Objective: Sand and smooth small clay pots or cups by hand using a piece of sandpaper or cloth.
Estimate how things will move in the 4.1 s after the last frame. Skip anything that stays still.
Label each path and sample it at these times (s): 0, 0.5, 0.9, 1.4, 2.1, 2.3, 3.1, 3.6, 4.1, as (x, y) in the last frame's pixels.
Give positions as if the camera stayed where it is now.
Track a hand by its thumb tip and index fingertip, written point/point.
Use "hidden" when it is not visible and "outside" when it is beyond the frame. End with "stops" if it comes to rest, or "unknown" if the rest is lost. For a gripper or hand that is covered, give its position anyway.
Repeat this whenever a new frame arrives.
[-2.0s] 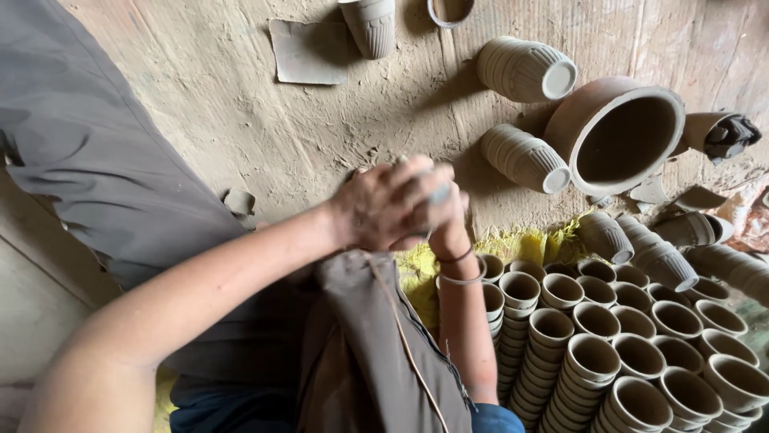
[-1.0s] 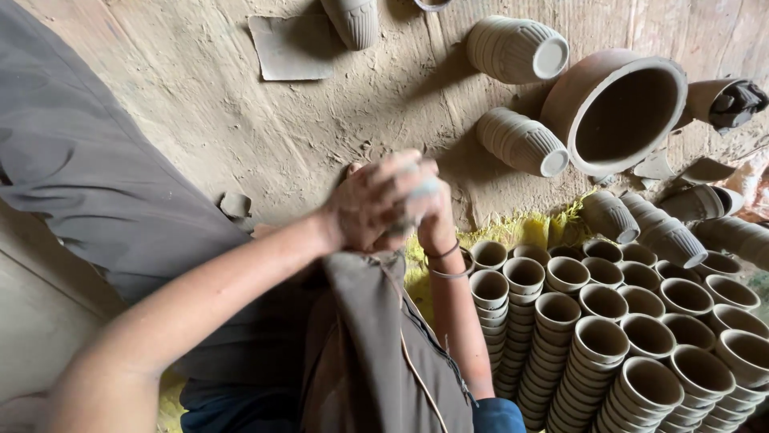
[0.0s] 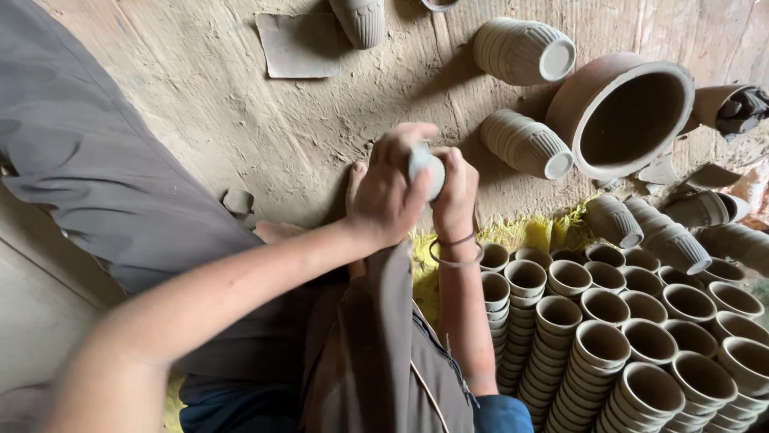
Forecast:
ribbed gray clay cup: (431, 176) (418, 172) (545, 223) (558, 155) stops
ribbed gray clay cup: (359, 19) (359, 19) (359, 19) (359, 19) outside (360, 66) (400, 203) (390, 185) (395, 201)
worn blue-gray sandpaper piece: (417, 164) (401, 169) (354, 170) (350, 179) (344, 185) (338, 171) (395, 192) (372, 180) (401, 199)
left hand: (423, 167)/(426, 132) (395, 141)/(417, 142) (334, 134)/(362, 139) (331, 145)/(358, 145) (331, 153)/(352, 157) (317, 141)/(343, 140) (409, 228)/(429, 205) (374, 143)/(389, 137) (406, 216)/(415, 183)
right hand: (446, 156)/(425, 155) (452, 149)/(432, 147) (589, 222)/(548, 179) (538, 161)/(584, 144) (334, 30)/outside (370, 86)/(393, 27) (415, 169)/(392, 159) (406, 167)/(405, 158) (404, 168)/(383, 174)

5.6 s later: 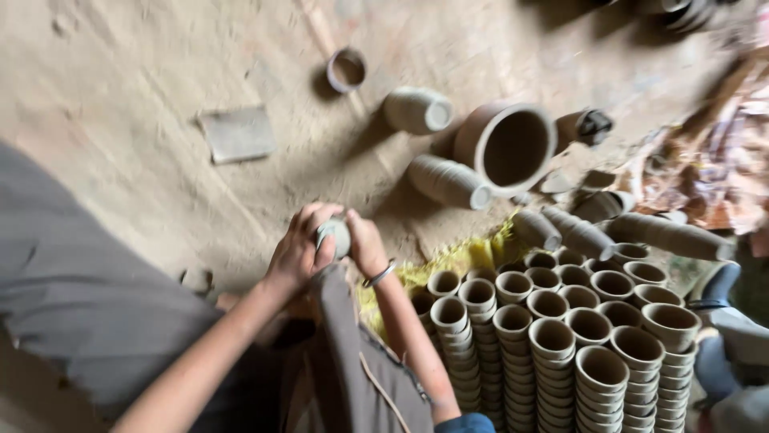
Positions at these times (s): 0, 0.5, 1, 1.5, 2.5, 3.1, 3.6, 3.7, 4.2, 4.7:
ribbed gray clay cup: (338, 238) (336, 234) (327, 226) (331, 229) (328, 225) (342, 235) (332, 230) (333, 228) (329, 250) (329, 245)
worn blue-gray sandpaper piece: (324, 236) (329, 242) (313, 223) (313, 224) (304, 227) (346, 240) (315, 230) (317, 229) (324, 249) (315, 240)
left hand: (331, 237)/(333, 209) (335, 247)/(340, 214) (318, 225)/(323, 203) (316, 220)/(318, 198) (306, 220)/(314, 193) (349, 260)/(364, 241) (317, 222)/(321, 200) (317, 222)/(321, 200) (336, 276)/(341, 247) (303, 222)/(318, 214)
right hand: (350, 213)/(342, 232) (345, 215)/(336, 225) (343, 204)/(338, 224) (348, 206)/(346, 222) (352, 204)/(334, 225) (344, 224)/(328, 217) (350, 212)/(350, 228) (349, 212)/(350, 226) (335, 225)/(323, 238) (335, 229)/(341, 230)

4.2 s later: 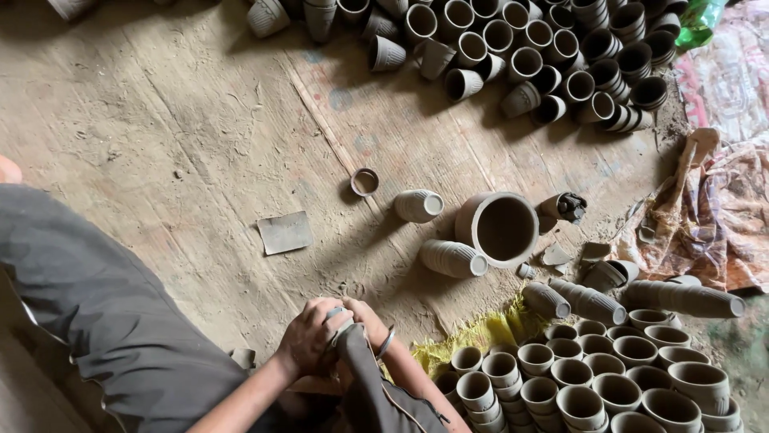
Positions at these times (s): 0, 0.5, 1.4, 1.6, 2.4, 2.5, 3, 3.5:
ribbed gray clay cup: (342, 326) (341, 318) (342, 312) (351, 313) (346, 307) (349, 323) (345, 313) (350, 310)
left hand: (345, 341)/(348, 312) (318, 300)/(331, 293) (321, 294)/(334, 288) (345, 318)/(345, 292) (337, 313)/(344, 289) (343, 324)/(350, 296) (322, 291)/(337, 287) (346, 311)/(345, 281)
right hand: (347, 302)/(337, 316) (345, 302)/(351, 304) (350, 297)/(350, 297) (347, 309)/(353, 294) (357, 288)/(354, 295) (356, 294)/(344, 301) (349, 297)/(354, 299) (362, 288)/(360, 304)

